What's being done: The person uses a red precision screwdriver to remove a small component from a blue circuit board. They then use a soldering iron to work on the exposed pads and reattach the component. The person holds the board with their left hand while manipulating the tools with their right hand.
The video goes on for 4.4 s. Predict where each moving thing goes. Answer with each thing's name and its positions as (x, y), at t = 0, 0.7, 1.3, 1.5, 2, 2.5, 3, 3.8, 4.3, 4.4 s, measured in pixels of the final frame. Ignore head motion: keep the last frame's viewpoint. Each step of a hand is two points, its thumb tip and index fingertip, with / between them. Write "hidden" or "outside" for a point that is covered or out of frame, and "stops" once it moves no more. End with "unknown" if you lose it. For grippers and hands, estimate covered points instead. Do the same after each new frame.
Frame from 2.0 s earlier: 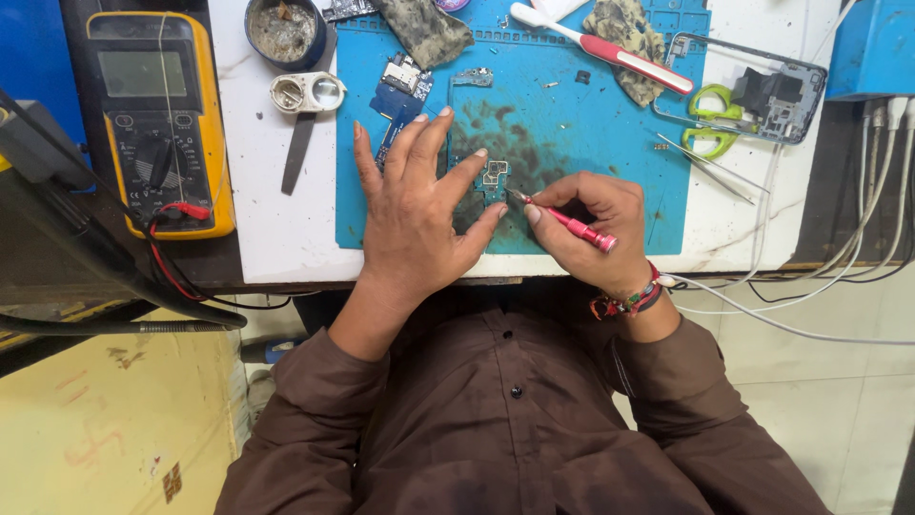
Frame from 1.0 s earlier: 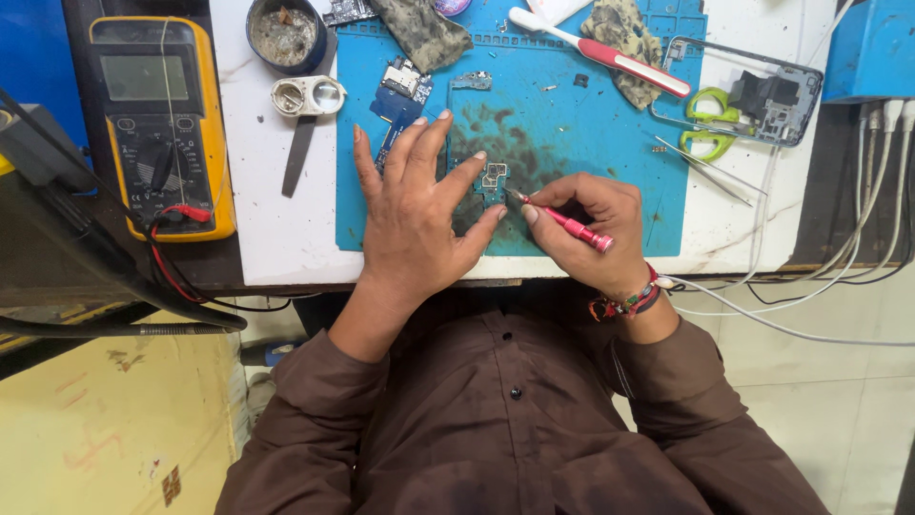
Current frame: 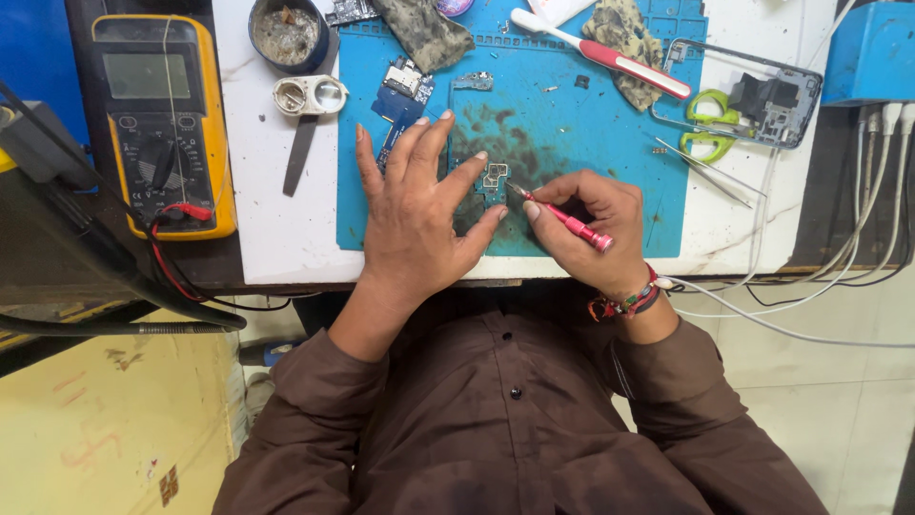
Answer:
red precision screwdriver: (560, 216) (558, 214) (558, 210) (556, 216) (560, 215) (560, 208) (566, 210) (563, 207) (573, 203) (572, 205)
left hand: (503, 213)/(480, 161) (500, 214)/(480, 161) (502, 213)/(481, 161) (503, 213)/(480, 161) (502, 212)/(480, 160) (502, 212)/(479, 160) (501, 212)/(478, 161) (502, 211)/(482, 160) (495, 215)/(492, 157) (507, 213)/(463, 136)
right hand: (534, 205)/(541, 197) (528, 205)/(536, 193) (530, 203)/(537, 193) (527, 207)/(533, 195) (527, 206)/(534, 197) (530, 201)/(537, 191) (537, 196)/(544, 191) (533, 196)/(542, 187) (545, 190)/(552, 182) (544, 192)/(552, 184)

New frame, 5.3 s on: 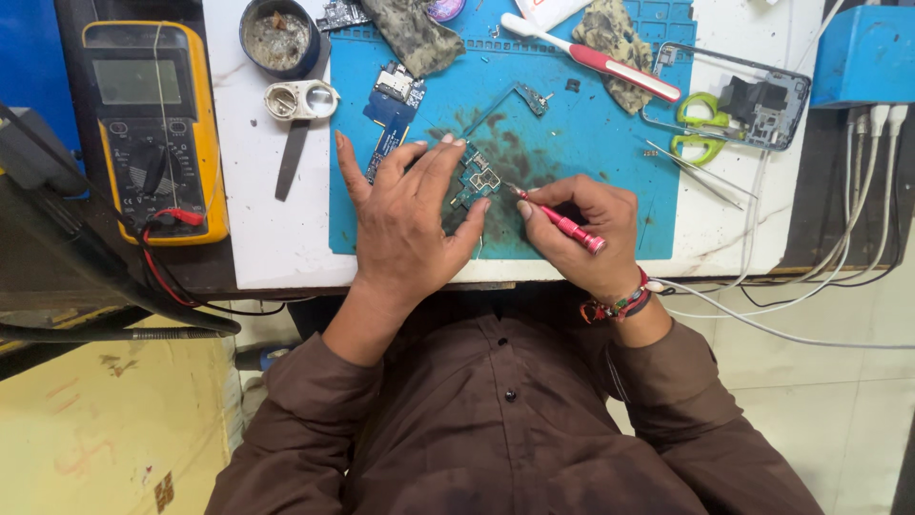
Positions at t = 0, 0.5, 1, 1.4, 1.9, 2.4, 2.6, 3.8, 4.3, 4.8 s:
red precision screwdriver: (556, 217) (558, 214) (550, 213) (547, 209) (545, 212) (559, 202) (559, 199) (555, 185) (564, 180) (551, 179)
left hand: (485, 202)/(458, 143) (487, 201)/(459, 145) (483, 204)/(465, 153) (482, 203)/(464, 154) (481, 206)/(468, 152) (477, 209)/(473, 149) (479, 210)/(466, 141) (481, 204)/(468, 146) (473, 204)/(477, 140) (480, 200)/(469, 145)
right hand: (528, 204)/(535, 196) (529, 201)/(537, 195) (520, 202)/(529, 194) (522, 200)/(531, 189) (514, 206)/(525, 192) (531, 193)/(543, 178) (526, 197)/(531, 184) (524, 181)/(528, 174) (537, 176)/(543, 164) (525, 171)/(536, 142)

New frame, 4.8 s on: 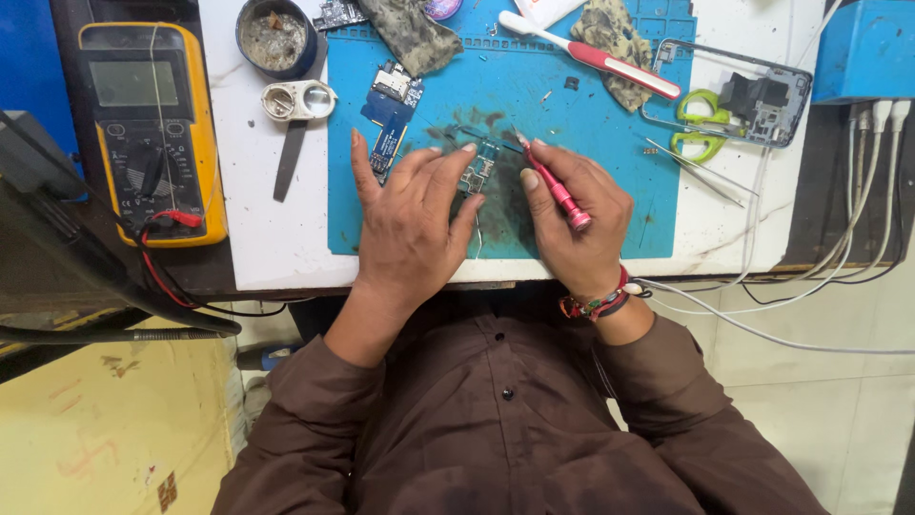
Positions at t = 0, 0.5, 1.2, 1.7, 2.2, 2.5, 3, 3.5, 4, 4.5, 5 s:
red precision screwdriver: (552, 183) (552, 206) (545, 207) (547, 206) (607, 134) (575, 139) stops
dark corded soldering iron: hidden hidden hidden hidden hidden hidden hidden (568, 203) (603, 225) (628, 217) (603, 230)
left hand: (481, 200)/(470, 146) (463, 200)/(472, 179) (466, 200)/(475, 177) (466, 200)/(475, 177) (468, 187)/(463, 148) (446, 174)/(444, 125) outside (581, 312)/(599, 258) (507, 214)/(469, 154) (511, 218)/(460, 132) (489, 217)/(466, 135)
right hand: (526, 172)/(537, 143) (521, 193)/(527, 183) (516, 194)/(520, 185) (519, 193)/(523, 186) (588, 161)/(602, 131) (569, 175)/(586, 149) (571, 172)/(587, 150) (543, 174)/(560, 159) (578, 205)/(584, 187) (607, 184)/(603, 180) (588, 228)/(588, 200)

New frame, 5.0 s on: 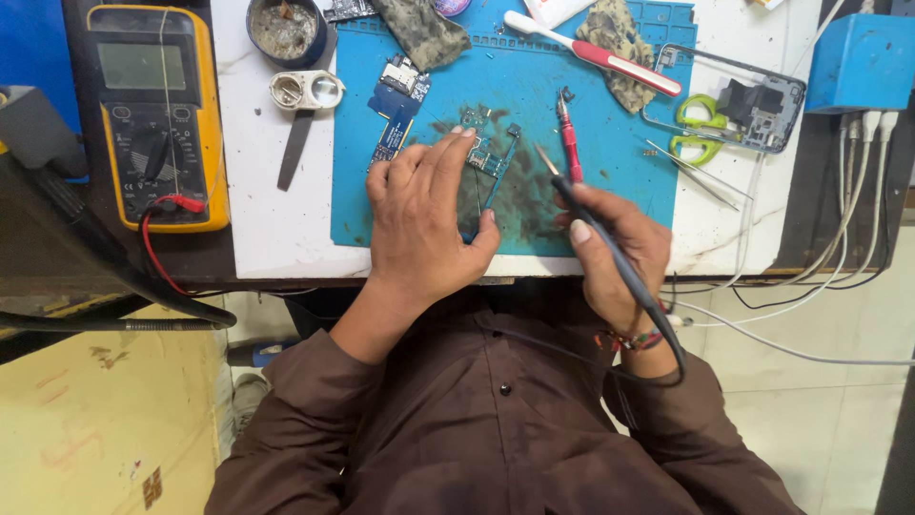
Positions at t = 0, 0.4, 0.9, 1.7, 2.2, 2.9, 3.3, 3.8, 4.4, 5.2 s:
dark corded soldering iron: (599, 232) (569, 230) stops
right hand: (585, 229)/(585, 202) (537, 215)/(550, 204) (531, 218)/(543, 203) stops

